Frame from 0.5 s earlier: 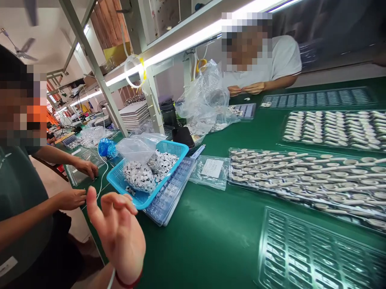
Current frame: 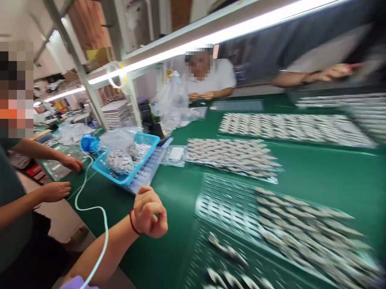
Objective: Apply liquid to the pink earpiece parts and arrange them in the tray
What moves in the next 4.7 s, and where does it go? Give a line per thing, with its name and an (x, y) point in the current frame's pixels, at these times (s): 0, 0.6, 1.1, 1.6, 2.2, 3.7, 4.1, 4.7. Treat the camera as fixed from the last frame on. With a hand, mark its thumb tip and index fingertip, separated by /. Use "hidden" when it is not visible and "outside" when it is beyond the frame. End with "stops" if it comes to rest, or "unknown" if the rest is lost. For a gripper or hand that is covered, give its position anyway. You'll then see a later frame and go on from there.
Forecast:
pink earpiece part: hidden (213, 224) (213, 224) (206, 219) (206, 217) hidden outside outside
left hand: (158, 211)/(157, 214) (207, 277)/(210, 246) (201, 227)/(201, 218) (209, 218)/(204, 219) (214, 224)/(201, 215) unknown

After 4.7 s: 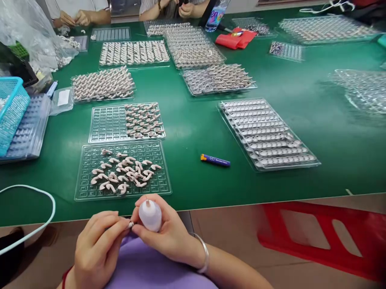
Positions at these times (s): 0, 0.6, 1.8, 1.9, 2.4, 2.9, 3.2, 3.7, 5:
small translucent squeeze bottle: (150, 215) (153, 217) (174, 203) (178, 199) (176, 197) (156, 214) (154, 215) (153, 214) (143, 235)
pink earpiece part: (130, 225) (133, 225) (125, 204) (125, 203) (121, 204) (121, 204) (121, 204) (122, 205) (131, 220)
left hand: (118, 228)/(127, 223) (120, 229)/(129, 225) (119, 209)/(124, 203) (118, 208)/(124, 203) (113, 209)/(119, 204) (115, 210)/(119, 204) (115, 210)/(120, 203) (115, 211)/(120, 204) (135, 222)/(137, 229)
right hand: (133, 233)/(137, 209) (136, 230)/(140, 212) (168, 215)/(171, 196) (171, 210)/(174, 192) (169, 208)/(173, 189) (150, 226)/(150, 204) (150, 225)/(149, 204) (149, 225)/(148, 205) (142, 220)/(140, 223)

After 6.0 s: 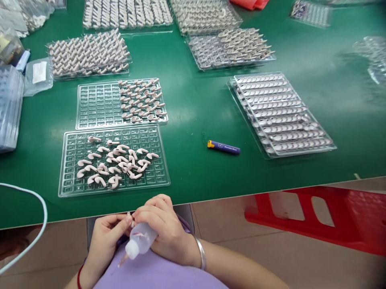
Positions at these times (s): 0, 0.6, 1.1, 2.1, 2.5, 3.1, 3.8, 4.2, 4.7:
small translucent squeeze bottle: (141, 238) (143, 240) (143, 238) (150, 237) (173, 224) (179, 183) stops
pink earpiece part: (130, 218) (131, 218) (130, 218) (130, 224) (129, 226) (118, 99) (115, 116) (111, 118) (118, 117)
pink earpiece part: (113, 143) (113, 143) (113, 143) (113, 143) (113, 143) (113, 143) (113, 143) (113, 143) (104, 140)
left hand: (133, 217)/(135, 226) (134, 219)/(136, 227) (134, 218)/(136, 224) (133, 224)/(135, 228) (123, 229)/(129, 223) (116, 110)/(117, 114) (111, 119)/(111, 122) (108, 120)/(110, 124) (106, 137)/(96, 141)
right hand: (139, 220)/(137, 224) (139, 222)/(138, 227) (141, 219)/(139, 224) (143, 223)/(143, 223) (152, 223)/(160, 217) (164, 182)/(170, 179) stops

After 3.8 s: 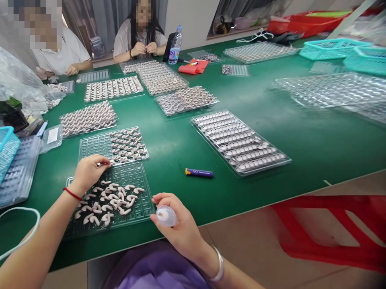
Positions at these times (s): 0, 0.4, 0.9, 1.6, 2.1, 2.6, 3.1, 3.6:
small translucent squeeze bottle: (166, 216) (165, 217) (165, 216) (155, 233) (145, 232) (149, 235) (156, 248) (156, 248)
pink earpiece part: (106, 183) (106, 183) (104, 182) (119, 233) (126, 241) (123, 237) stops
left hand: (109, 164)/(110, 166) (106, 165)/(109, 167) (105, 179)/(98, 183) (114, 242)/(116, 239) (120, 252)/(121, 241) (117, 248)/(122, 240) (117, 248)/(123, 238) (117, 247)/(124, 236)
right hand: (154, 216)/(159, 213) (153, 216)/(157, 213) (153, 216)/(157, 213) (153, 248)/(153, 221) (145, 247)/(142, 222) (146, 252)/(147, 224) (155, 259)/(148, 234) (155, 260)/(148, 234)

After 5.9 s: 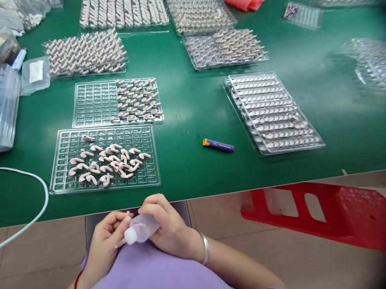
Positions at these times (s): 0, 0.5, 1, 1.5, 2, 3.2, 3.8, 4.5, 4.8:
small translucent squeeze bottle: (142, 228) (185, 185) (185, 184) (187, 184) (174, 188) (150, 211) (153, 211) (141, 237) (140, 233)
pink earpiece part: (128, 215) (133, 193) (107, 104) (112, 110) stops
pink earpiece part: (88, 138) (88, 138) (88, 138) (88, 138) (94, 157) (115, 194) (115, 194) (126, 218) (127, 215)
left hand: (132, 219)/(133, 221) (127, 196)/(132, 195) (107, 104)/(107, 109) (95, 120)/(89, 123) (92, 162)/(94, 159) (107, 203)/(114, 197) (107, 201)/(114, 197) (129, 219)/(132, 222) (128, 217)/(132, 220)
right hand: (142, 219)/(140, 214) (168, 189)/(178, 181) (169, 187)/(178, 179) (170, 186)/(179, 178) (164, 197)/(170, 178) (148, 217)/(144, 195) (150, 218)/(147, 198) (137, 222)/(133, 219) (140, 217)/(134, 218)

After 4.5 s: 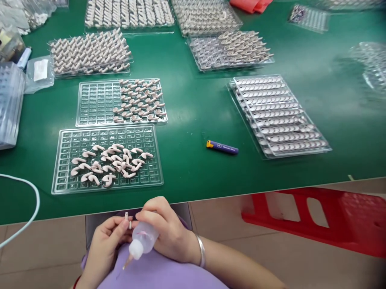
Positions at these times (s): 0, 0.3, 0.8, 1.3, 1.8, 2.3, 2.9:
small translucent squeeze bottle: (144, 238) (142, 234) (141, 235) (141, 234) (151, 229) (180, 181) (181, 179)
pink earpiece part: (128, 218) (129, 216) (129, 215) (129, 214) (127, 216) (129, 176) (110, 97)
left hand: (131, 219)/(134, 222) (130, 218)/(134, 221) (131, 217)/(134, 221) (132, 216)/(135, 219) (131, 222)/(131, 220) (121, 176)/(124, 174) (107, 99)/(110, 100)
right hand: (140, 223)/(136, 220) (142, 218)/(136, 219) (141, 217)/(137, 219) (141, 217)/(137, 218) (143, 221)/(143, 215) (166, 181)/(171, 177) (168, 178)/(174, 175)

